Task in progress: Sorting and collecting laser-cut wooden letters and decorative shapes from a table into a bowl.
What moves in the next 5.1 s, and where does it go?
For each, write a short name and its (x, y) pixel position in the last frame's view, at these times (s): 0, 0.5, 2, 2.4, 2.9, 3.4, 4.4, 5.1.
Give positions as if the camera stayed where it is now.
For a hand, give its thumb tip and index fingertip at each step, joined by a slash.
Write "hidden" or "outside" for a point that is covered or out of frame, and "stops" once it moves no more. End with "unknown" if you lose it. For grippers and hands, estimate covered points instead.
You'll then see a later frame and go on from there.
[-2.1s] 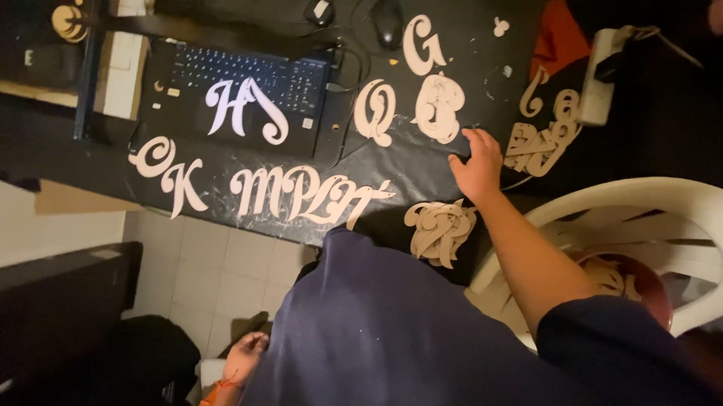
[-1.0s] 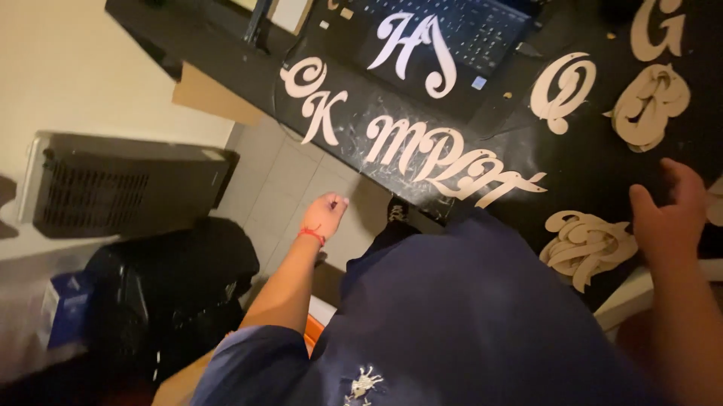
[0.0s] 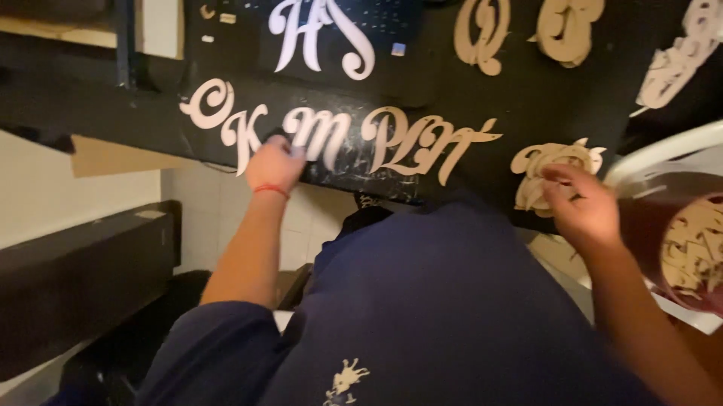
wooden script letter P: (384, 135) (380, 127) (362, 132) stops
wooden script letter L: (409, 149) (409, 143) hidden hidden (392, 145) stops
wooden letter stem with crossbar: (477, 135) (477, 133) (562, 89) (606, 114) (601, 97) (583, 111) (621, 134) (593, 103)
curled wooden swash piece: (482, 56) (482, 56) (482, 56) (495, 42) (517, 97) (513, 138) (534, 92) (521, 105)
left hand: (296, 149)/(290, 155) (394, 174)/(381, 160) (485, 82)/(471, 79) (501, 50)/(486, 40) (516, 100)/(513, 79) (503, 149)/(512, 121) (517, 99)/(531, 77) (506, 106)/(510, 88)
right hand: (547, 184)/(544, 171) (489, 143)/(489, 125) (590, 104)/(589, 98) (636, 123)/(640, 118) (642, 107)/(632, 100) (631, 94)/(615, 94) (667, 134)/(658, 138) (640, 101)/(627, 101)

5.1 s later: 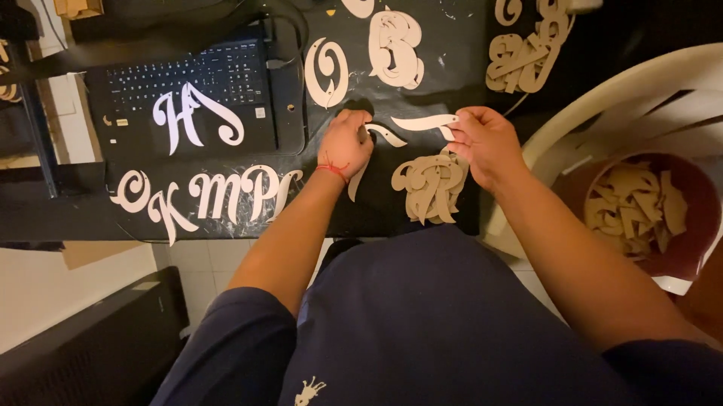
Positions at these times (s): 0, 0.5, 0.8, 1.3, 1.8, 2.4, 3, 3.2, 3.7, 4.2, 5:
wooden letter stem with crossbar: (428, 122) (416, 124) (409, 163) (392, 162) (329, 236) (251, 303) (303, 279) (294, 291) (298, 283) (306, 274) (277, 278)
curled wooden swash piece: (384, 133) (373, 164) (382, 232) (372, 220) (315, 266) (247, 310) (264, 348) (253, 362) (241, 333) (264, 312) (264, 318)
left hand: (369, 138)/(368, 121) (371, 168)/(381, 143) (387, 223)/(399, 196) (365, 235)/(362, 185) (301, 261)/(330, 232) (224, 286)/(244, 276) (254, 357)/(276, 332) (240, 364)/(262, 331) (233, 333)/(237, 284) (240, 281)/(257, 281) (238, 294)/(257, 288)
right hand: (464, 112)/(461, 112) (447, 132)/(446, 126) (441, 162)/(436, 157) (416, 188)/(412, 172) (356, 249)/(349, 228) (275, 320)/(266, 301) (339, 295)/(333, 284) (330, 301)/(323, 291) (329, 291)/(325, 278) (338, 291)/(333, 277) (308, 292)/(308, 276)

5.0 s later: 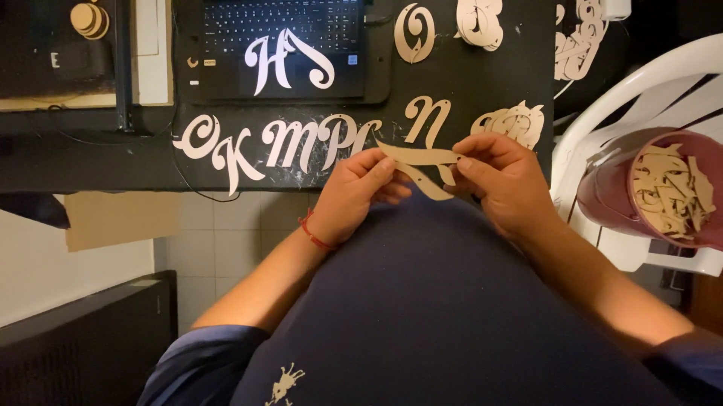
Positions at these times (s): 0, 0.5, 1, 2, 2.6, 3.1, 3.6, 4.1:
wooden letter stem with crossbar: (421, 156) (432, 114) (436, 107) (411, 146) (414, 144) (446, 152) (495, 121) (529, 118)
curled wooden swash piece: (420, 180) (420, 186) (429, 178) (432, 97) (441, 104) (468, 124) (510, 81) (565, 76)
left hand: (393, 158)/(403, 162) (401, 147)/(410, 147) (403, 154)/(410, 142) (397, 112)/(407, 86) (406, 113)/(415, 92) (452, 140)/(453, 118) (497, 99)/(491, 76) (550, 89)/(543, 67)
right hand: (459, 164)/(457, 150) (506, 85)/(472, 75) (436, 105)/(432, 97) (410, 146)/(414, 140) (418, 145)/(421, 137) (445, 155)/(448, 150) (536, 92)/(513, 85) (562, 84)/(551, 76)

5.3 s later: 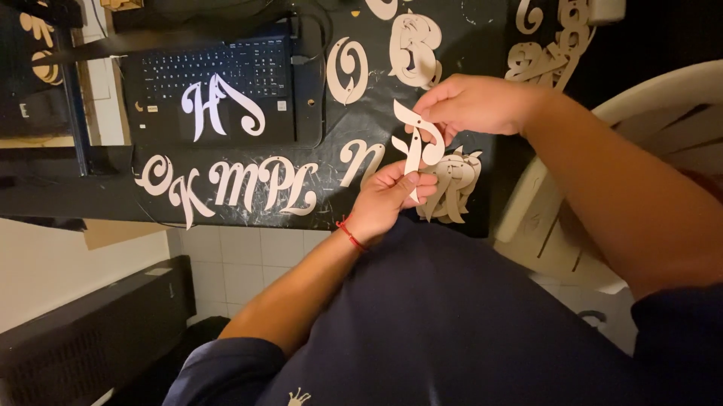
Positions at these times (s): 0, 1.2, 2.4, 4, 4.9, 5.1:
wooden letter stem with crossbar: (412, 160) (395, 126) (402, 41) hidden (399, 51) (399, 51)
curled wooden swash piece: (423, 126) (423, 93) (407, 25) hidden (406, 37) (406, 37)
left hand: (417, 176)/(427, 166) (376, 140)/(374, 135) (307, 247)/(308, 237) (204, 191)/(213, 188) (289, 211)/(287, 211) (287, 216)/(283, 210)
right hand: (418, 115)/(415, 135) (421, 102)/(425, 95) (417, 27)/(419, 25) (546, 205)/(545, 196) (475, 170)/(476, 161) (433, 78)/(442, 65)

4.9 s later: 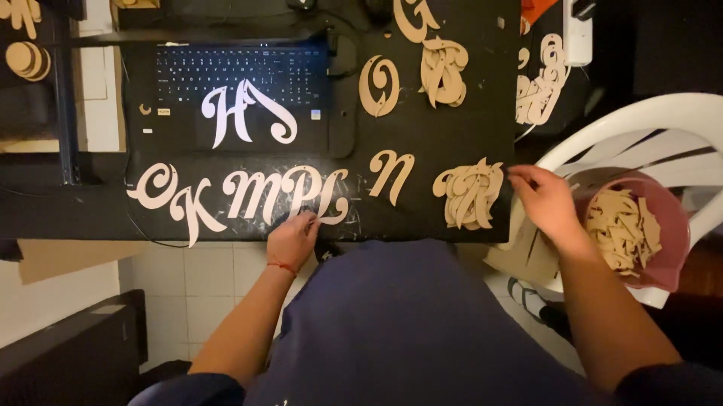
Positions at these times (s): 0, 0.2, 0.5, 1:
wooden script letter G: (415, 19) (415, 19) (406, 11) outside
left hand: (317, 223)/(314, 223) (315, 228)/(310, 223) (278, 305)/(279, 302) (133, 266)/(143, 272)
right hand: (514, 176)/(510, 169) (473, 95)/(478, 86) (411, 35)/(435, 13) outside

